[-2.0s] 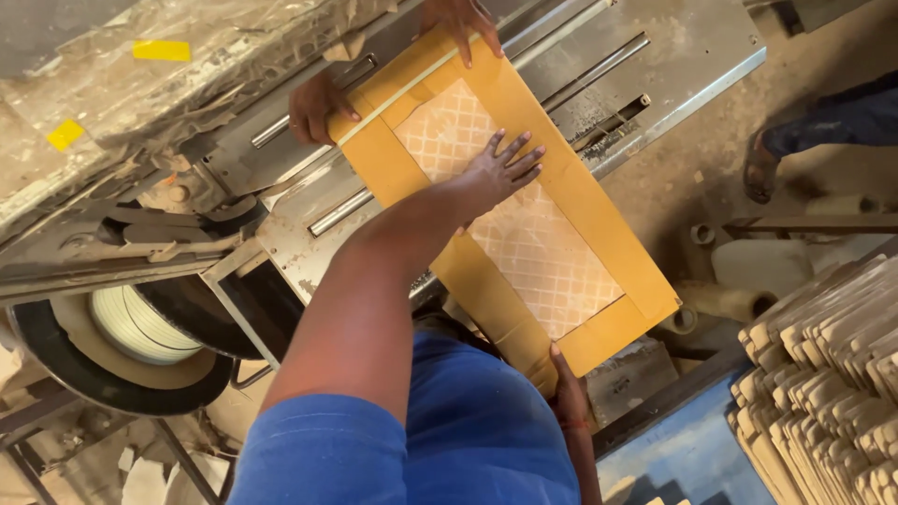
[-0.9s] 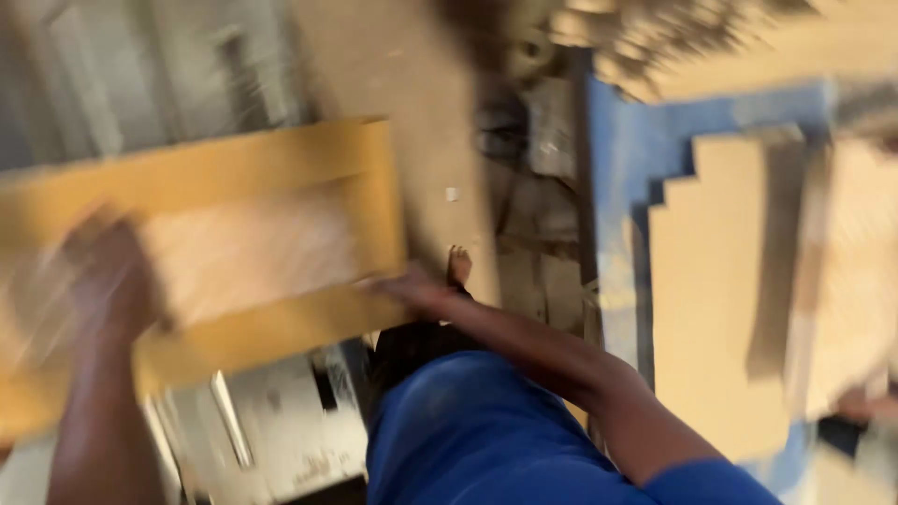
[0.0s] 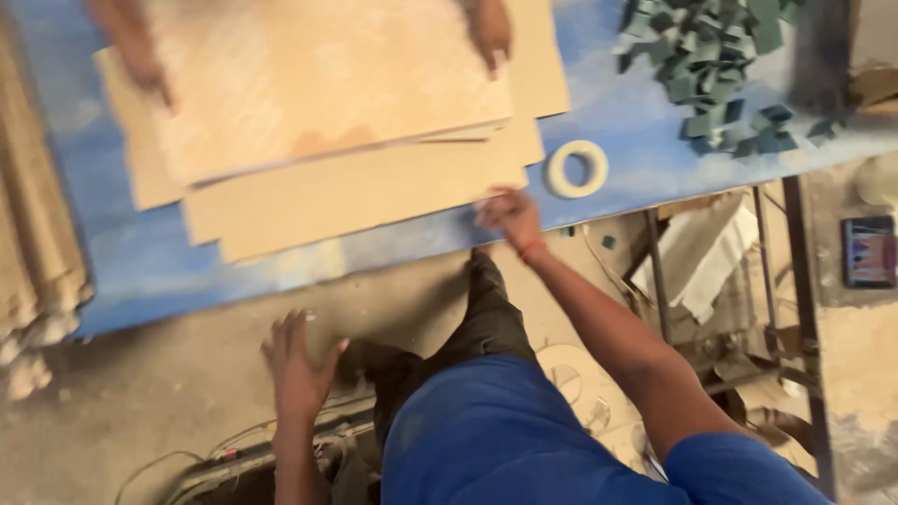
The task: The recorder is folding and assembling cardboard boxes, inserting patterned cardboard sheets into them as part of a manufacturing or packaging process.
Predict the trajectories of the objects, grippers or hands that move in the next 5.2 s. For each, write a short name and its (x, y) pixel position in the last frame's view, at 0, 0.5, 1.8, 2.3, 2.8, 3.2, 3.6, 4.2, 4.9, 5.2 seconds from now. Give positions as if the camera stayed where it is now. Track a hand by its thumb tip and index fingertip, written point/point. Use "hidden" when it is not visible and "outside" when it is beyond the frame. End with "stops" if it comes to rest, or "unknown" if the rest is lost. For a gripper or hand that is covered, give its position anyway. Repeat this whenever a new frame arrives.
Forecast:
green plastic corner protector: hidden hidden hidden (262, 218) (290, 300) outside outside outside outside outside
green plastic corner protector: hidden hidden hidden hidden hidden (304, 253) outside outside outside outside
left hand: (342, 345)/(300, 315) (590, 66)/(573, 56) (387, 265)/(389, 254) (273, 219)/(265, 214) (302, 293)/(289, 298) outside outside outside outside outside
right hand: (490, 205)/(489, 192) (644, 45)/(647, 34) unknown

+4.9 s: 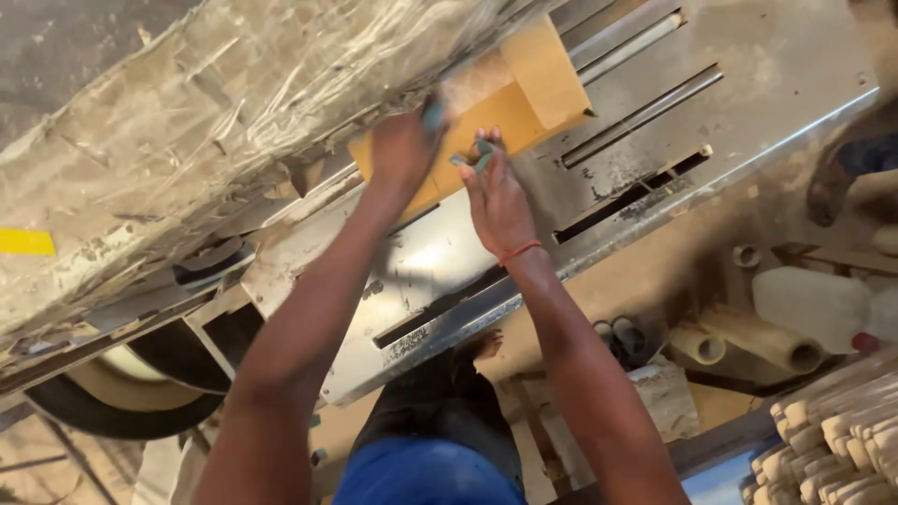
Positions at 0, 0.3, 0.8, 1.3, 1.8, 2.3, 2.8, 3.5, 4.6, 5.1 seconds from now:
yellow cardboard box packed with tiles: (470, 109) (464, 111) (454, 112) (445, 104) (443, 110) (452, 115) (450, 102) (451, 109) (426, 75) hidden
green plastic corner protector: (434, 112) (417, 229) (420, 228) (423, 219) (417, 219) (421, 221) (513, 125) hidden hidden outside
green plastic corner protector: (476, 156) (469, 156) (539, 156) (531, 145) (559, 155) (560, 131) (564, 69) (579, 73) (618, 378) outside
left hand: (447, 131)/(435, 119) (417, 215)/(415, 206) (418, 216)/(414, 202) (426, 211)/(418, 197) (406, 214)/(410, 200) (417, 213)/(419, 197) (502, 114)/(507, 105) (512, 126)/(513, 105) (577, 273)/(567, 275) outside
right hand: (466, 167)/(487, 132) (461, 167)/(480, 133) (549, 163)/(537, 146) (539, 153)/(530, 136) (548, 164)/(542, 142) (562, 130)/(562, 106) (595, 77)/(561, 56) (609, 82)/(565, 59) (613, 394)/(624, 378) outside

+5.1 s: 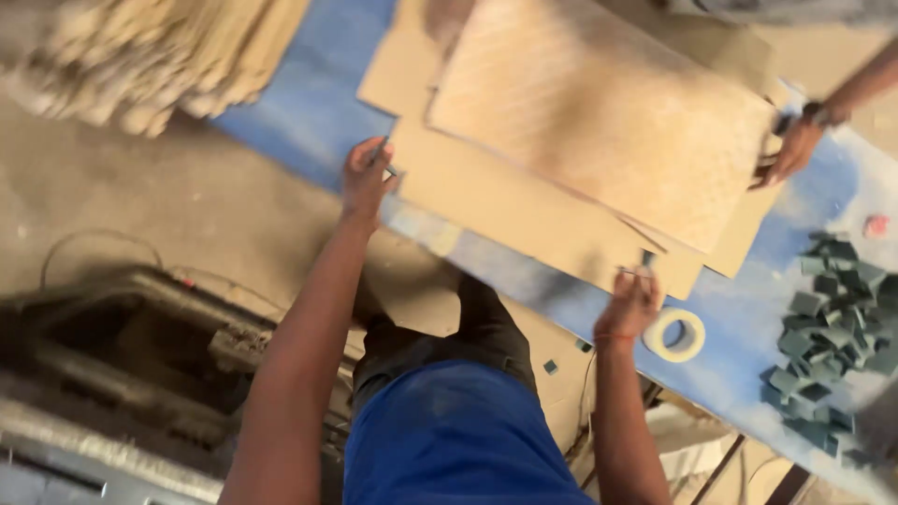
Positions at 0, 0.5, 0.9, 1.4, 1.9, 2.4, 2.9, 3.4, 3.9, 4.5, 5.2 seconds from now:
yellow and tan folding cardboard box: (575, 147) (575, 147) (575, 147) (575, 147) (580, 122) (596, 122) (601, 113) (594, 114) (587, 130) (609, 114) (613, 117)
green plastic corner protector: (382, 154) (399, 132) (411, 118) (424, 116) (424, 117) (430, 116) (439, 115) hidden hidden hidden hidden
green plastic corner protector: (644, 262) (697, 245) (701, 251) (705, 253) (702, 250) (713, 251) (711, 249) hidden hidden hidden hidden
left hand: (379, 150)/(377, 141) (417, 107)/(416, 105) (409, 121)/(409, 119) (424, 118)/(409, 118) (427, 116)/(408, 114) (432, 118)/(423, 110) (440, 116)/(432, 117) (434, 119)/(420, 109) (477, 135)/(442, 103) (522, 152)/(482, 100) (482, 125)/(481, 96)
right hand: (632, 271)/(640, 263) (701, 249)/(701, 247) (705, 256)/(699, 249) (713, 256)/(709, 257) (708, 252)/(707, 259) (711, 256)/(723, 253) (708, 253)/(713, 254) (704, 253)/(724, 234) (697, 255)/(710, 243) (681, 262)/(684, 249) (696, 230)/(698, 227)

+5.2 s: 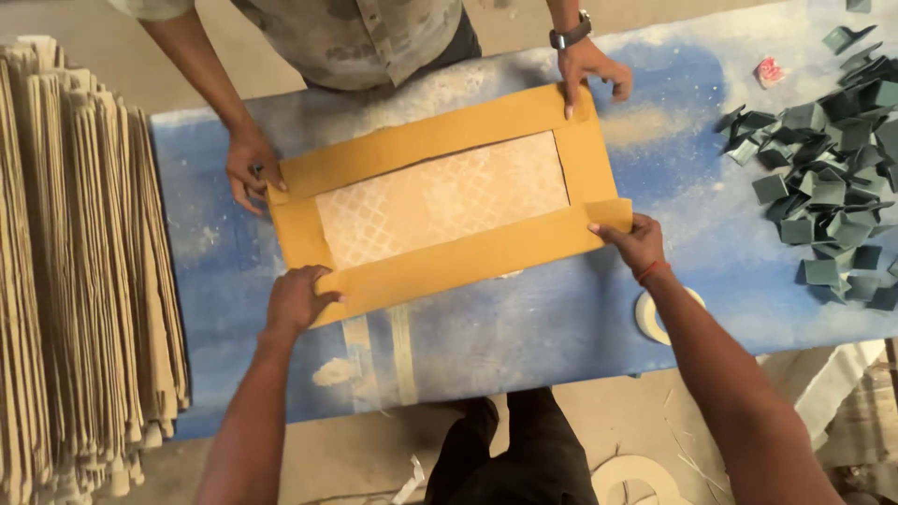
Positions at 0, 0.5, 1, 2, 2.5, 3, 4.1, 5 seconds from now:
yellow and tan folding cardboard box: (446, 201) (431, 208) (427, 219) (458, 396) outside outside outside outside
stack of beige lattice-patterned tiles: (443, 201) (431, 197) (426, 209) (446, 420) outside outside outside outside
left hand: (344, 301)/(329, 277) (267, 173)/(192, 182) (288, 160)/(245, 175) (338, 477)/(341, 470) outside outside outside outside
right hand: (594, 229)/(599, 219) (576, 231)/(588, 207) (569, 231)/(583, 214) unknown

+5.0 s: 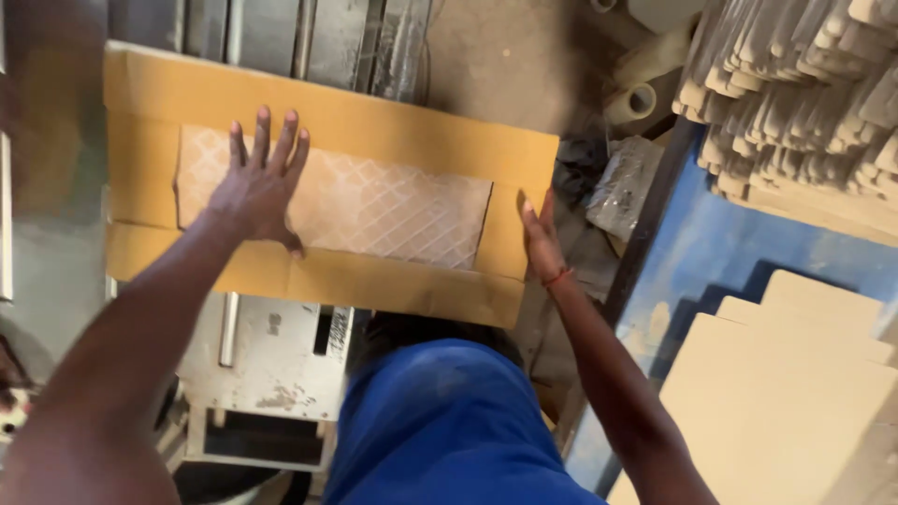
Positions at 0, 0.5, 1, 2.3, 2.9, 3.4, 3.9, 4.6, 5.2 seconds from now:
yellow and tan folding cardboard box: (334, 194) (326, 189) (345, 185) (231, 150) (315, 143) hidden hidden hidden hidden
stack of beige lattice-patterned tiles: (337, 199) (330, 194) (347, 188) (212, 153) (282, 141) hidden hidden hidden hidden
left hand: (303, 258)/(304, 131) (297, 258)/(298, 129) (305, 251)/(302, 126) (216, 247)/(253, 121) (387, 210)/(472, 220) unknown
right hand: (536, 198)/(544, 173) (534, 152)/(563, 121) (544, 150)/(538, 128) (382, 113)/(409, 87) (528, 298)/(545, 280) outside outside outside outside

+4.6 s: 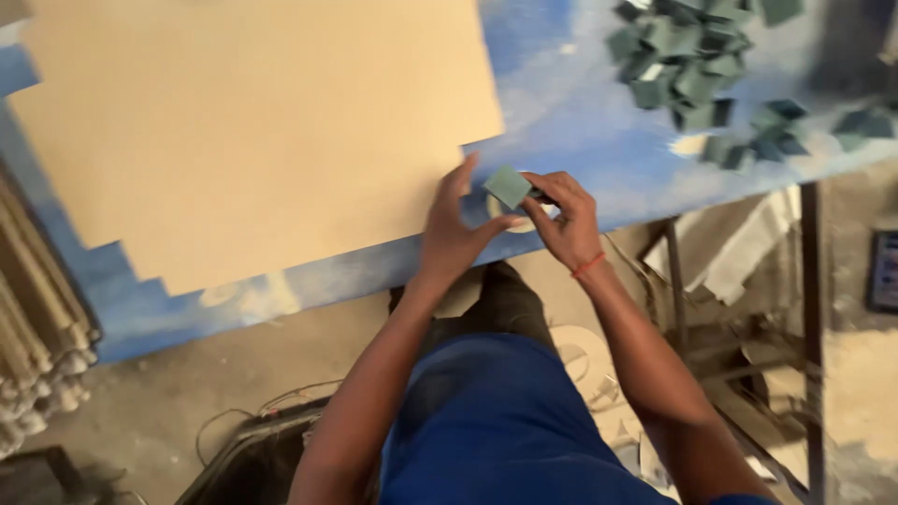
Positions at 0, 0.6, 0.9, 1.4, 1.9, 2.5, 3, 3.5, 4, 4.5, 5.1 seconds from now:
green plastic corner protector: (508, 187) (400, 170) (442, 167) (534, 133) (495, 181) (263, 278) (245, 282) (246, 281) (234, 293) (159, 243) (164, 231)
green plastic corner protector: hidden (539, 147) (459, 150) (568, 125) (596, 154) (392, 339) (433, 241) (437, 238) (439, 243) (466, 159) (473, 151)
left hand: (511, 218)/(462, 158) (370, 166)/(396, 163) (433, 149)/(451, 153) (530, 117)/(533, 122) (492, 168)/(488, 166) (250, 284)/(253, 274) (233, 289)/(242, 280) (232, 291)/(246, 283) (219, 302)/(233, 296) (160, 249)/(153, 237) (125, 217)/(168, 239)
right hand: (526, 198)/(526, 172) (533, 154)/(544, 133) (454, 163)/(462, 131) (574, 127)/(575, 114) (601, 157)/(621, 135) (396, 350)/(388, 323) (439, 242)/(444, 236) (443, 238)/(443, 236) (441, 245)/(441, 244) (467, 160)/(473, 156) (474, 134)/(449, 127)

